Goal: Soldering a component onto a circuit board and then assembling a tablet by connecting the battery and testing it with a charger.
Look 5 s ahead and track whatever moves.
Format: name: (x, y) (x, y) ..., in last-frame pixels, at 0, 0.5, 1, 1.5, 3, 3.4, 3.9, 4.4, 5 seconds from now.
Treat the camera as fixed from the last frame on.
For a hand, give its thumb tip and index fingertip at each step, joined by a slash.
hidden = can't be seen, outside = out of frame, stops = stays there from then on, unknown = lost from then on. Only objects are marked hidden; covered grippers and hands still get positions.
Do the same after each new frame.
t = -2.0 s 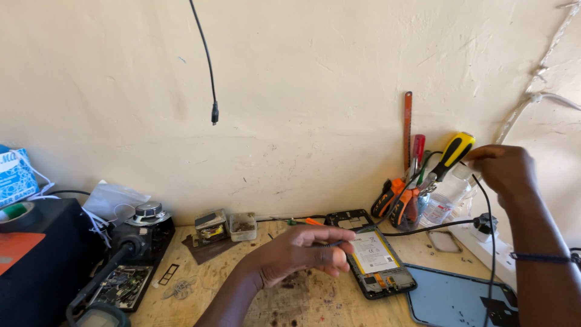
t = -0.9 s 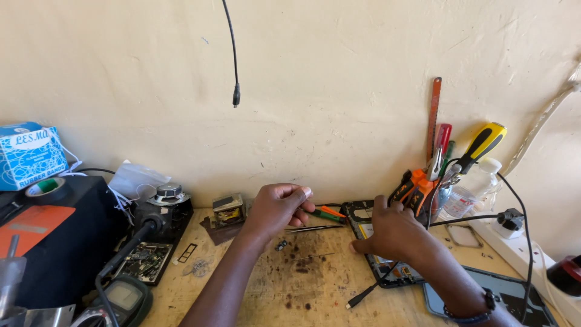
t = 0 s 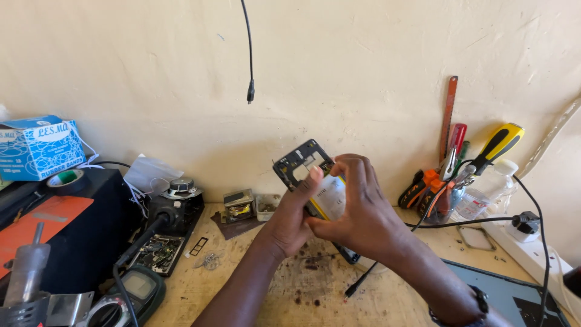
black tablet with back cover removed: (318, 193) (263, 178) (253, 179) (251, 179) (257, 181) stops
small charging port circuit board: (292, 243) (292, 243) (309, 215) (327, 185) (297, 210) (296, 206) stops
left hand: (315, 171)/(340, 187) (231, 143)/(286, 139) (221, 144)/(270, 140) (225, 146)/(268, 138) (229, 148)/(271, 144) (229, 148)/(275, 144) (226, 148)/(265, 140) (224, 149)/(265, 139) (229, 149)/(270, 142)
right hand: (313, 225)/(333, 169) (334, 178)/(329, 170) (296, 244)/(286, 245) (328, 191)/(325, 177) (315, 217)/(297, 213) (313, 218)/(293, 204) (315, 213)/(307, 205) (305, 212)/(300, 203) (305, 212)/(303, 203)

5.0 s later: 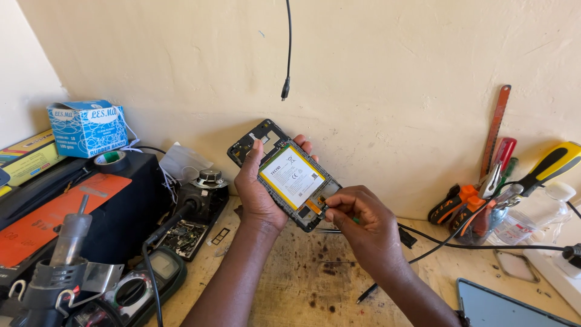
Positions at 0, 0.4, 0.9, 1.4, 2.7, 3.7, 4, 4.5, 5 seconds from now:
black tablet with back cover removed: (285, 174) (285, 175) (287, 175) (287, 175) (287, 175) (289, 175) (290, 175) (289, 176) (304, 161)
small charging port circuit board: (323, 205) (324, 206) (325, 206) (327, 205) (324, 203) (325, 204) (326, 204) (326, 204) (339, 195)
left hand: (259, 142)/(300, 139) (257, 143)/(301, 139) (258, 143)/(302, 139) (259, 142)/(303, 139) (257, 141)/(297, 137) (260, 142)/(303, 139) (262, 142)/(306, 140) (262, 142)/(307, 140) (330, 184)/(329, 143)
right hand: (328, 213)/(327, 204) (329, 213)/(331, 203) (328, 214)/(332, 206) (333, 213)/(334, 204) (331, 207)/(329, 206) (328, 211)/(344, 201) (330, 212)/(347, 202) (332, 207)/(347, 202) (344, 201)/(359, 197)

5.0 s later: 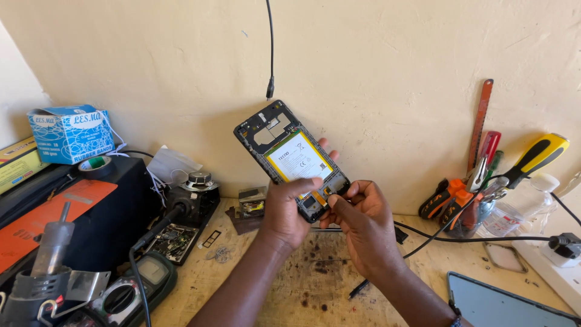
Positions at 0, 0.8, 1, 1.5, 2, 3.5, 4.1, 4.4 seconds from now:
black tablet with back cover removed: (292, 161) (272, 171) (271, 173) (271, 178) (270, 177) (279, 167) (304, 141) (294, 148)
small charging port circuit board: (329, 193) (319, 198) (318, 200) (318, 202) (317, 203) hidden hidden hidden
left hand: (317, 182)/(317, 141) (292, 171)/(303, 159) (279, 164)/(290, 162) (275, 162)/(286, 164) (276, 163)/(284, 164) (292, 159)/(309, 158) (350, 183)/(346, 175) (350, 178)/(338, 162)
right hand: (333, 199)/(348, 195) (325, 204)/(322, 196) (325, 205)/(321, 195) (326, 206)/(318, 197) (325, 207)/(317, 199) (343, 205)/(338, 199) (349, 189)/(357, 178) (346, 184)/(354, 179)

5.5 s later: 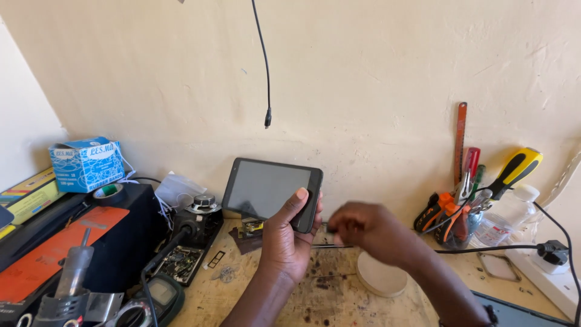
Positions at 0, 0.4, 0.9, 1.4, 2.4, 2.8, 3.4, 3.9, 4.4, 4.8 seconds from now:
black USB charging cable: (451, 216) (447, 211) (449, 209) (448, 210) (435, 217) (434, 212) (430, 212) (428, 214) stops
left hand: (302, 195)/(313, 192) (304, 196)/(313, 193) (305, 198)/(314, 197) (315, 200)/(317, 202) (323, 206)/(321, 203) (314, 201)/(317, 202) (313, 202)/(315, 203) (315, 202)/(313, 201) (316, 202)/(310, 198) (314, 202)/(309, 198)
right hand: (338, 239)/(333, 238) (338, 210)/(337, 199) (340, 211)/(339, 199) (340, 211)/(337, 203) (336, 215)/(334, 208) (347, 210)/(345, 201) (342, 214)/(339, 210) (344, 213)/(339, 210) (349, 209)/(343, 208) (389, 191)/(384, 188)

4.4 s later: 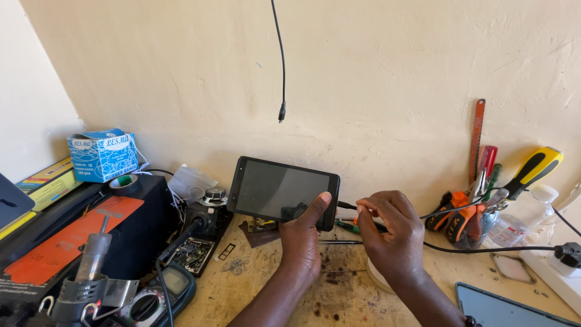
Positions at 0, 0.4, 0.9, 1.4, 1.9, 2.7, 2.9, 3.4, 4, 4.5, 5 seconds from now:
left hand: (329, 197)/(322, 193) (327, 196)/(322, 193) (326, 195)/(319, 192) (327, 194)/(323, 208) (328, 194)/(318, 212) (327, 194)/(325, 201) (327, 194)/(322, 200) (327, 195)/(306, 222) (327, 195)/(308, 222) (326, 196)/(303, 225) (326, 195)/(308, 221)
right hand: (363, 205)/(357, 204) (404, 188)/(399, 185) (386, 203)/(377, 208) (339, 251)/(333, 255) (336, 255)/(331, 262) (335, 255)/(326, 259) (335, 255)/(326, 258) (336, 246)/(329, 250) stops

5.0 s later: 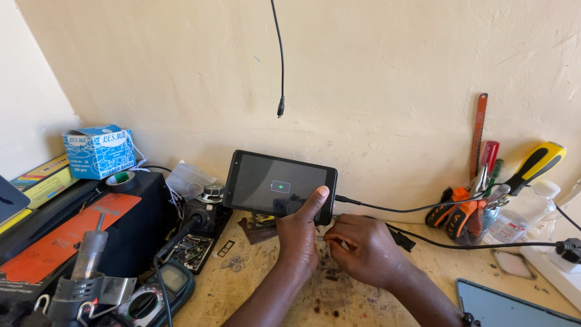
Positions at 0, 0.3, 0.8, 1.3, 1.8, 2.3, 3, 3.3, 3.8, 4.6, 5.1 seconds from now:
black tablet with back cover removed: (281, 187) (280, 187) (280, 187) (280, 187) (280, 186) (283, 187) (283, 187) (283, 187) (265, 181) (303, 179) (320, 185)
black USB charging cable: (447, 203) (447, 203) (447, 203) (447, 203) (447, 203) (447, 206) (446, 207) (447, 205) (454, 205) (464, 205) (464, 205)
left hand: (326, 191)/(307, 217) (326, 192)/(296, 224) (326, 192)/(296, 224) (326, 191)/(309, 211) (327, 191)/(321, 187) (330, 192)/(323, 190) (329, 191)/(319, 187) (330, 191)/(325, 191) (311, 185)/(300, 185) (348, 204)/(329, 177) (303, 173)/(314, 173)
right hand: (335, 240)/(328, 244) (335, 241)/(327, 246) (335, 241)/(328, 245) (336, 235)/(329, 239) (351, 205)/(352, 194) (343, 205)/(345, 195) (345, 205)/(345, 196) (348, 203)/(345, 195) (365, 196)/(364, 193) (360, 202)/(357, 190) (368, 199)/(368, 194)

